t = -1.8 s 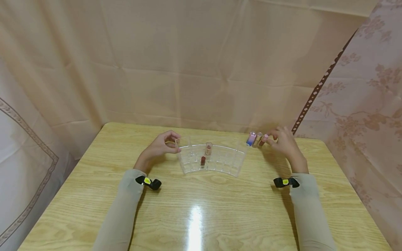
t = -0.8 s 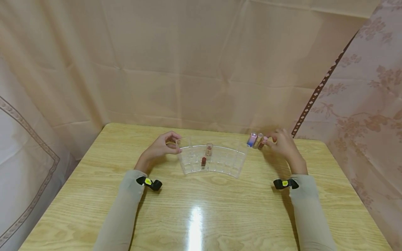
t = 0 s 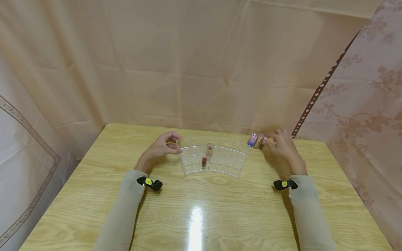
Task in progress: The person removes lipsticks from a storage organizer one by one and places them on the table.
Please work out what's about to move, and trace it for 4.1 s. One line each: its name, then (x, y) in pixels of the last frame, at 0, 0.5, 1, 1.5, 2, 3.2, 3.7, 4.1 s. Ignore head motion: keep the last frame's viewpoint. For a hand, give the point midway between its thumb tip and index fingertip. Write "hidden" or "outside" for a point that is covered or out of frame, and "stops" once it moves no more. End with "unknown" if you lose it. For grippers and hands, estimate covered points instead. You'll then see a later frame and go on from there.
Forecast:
right hand: (266, 140) (266, 140) (266, 140) (266, 140) (264, 139) (265, 134) (260, 128) (250, 130)

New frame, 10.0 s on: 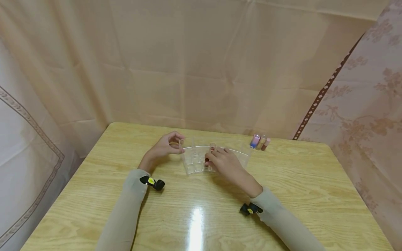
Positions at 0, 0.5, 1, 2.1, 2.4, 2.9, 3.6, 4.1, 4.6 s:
dark red lipstick: (207, 162) (207, 161) (208, 162) (210, 165) (216, 163) (223, 155) (230, 151) (237, 147) (248, 141)
right hand: (207, 161) (207, 161) (207, 161) (210, 163) (214, 160) (223, 153) (231, 150) (238, 146) (248, 139)

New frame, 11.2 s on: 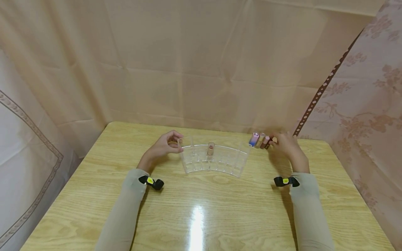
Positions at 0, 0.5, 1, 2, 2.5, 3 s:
right hand: (269, 141) (269, 141) (270, 142) (269, 140) (271, 135) (264, 123)

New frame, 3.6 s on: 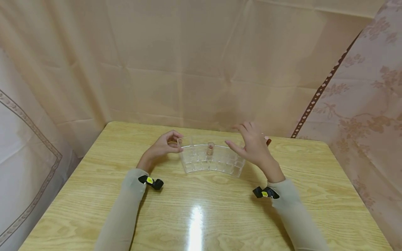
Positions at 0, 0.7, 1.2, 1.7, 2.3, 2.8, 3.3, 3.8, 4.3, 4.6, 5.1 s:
right hand: (229, 135) (214, 143) (212, 146) (211, 147) (210, 148) stops

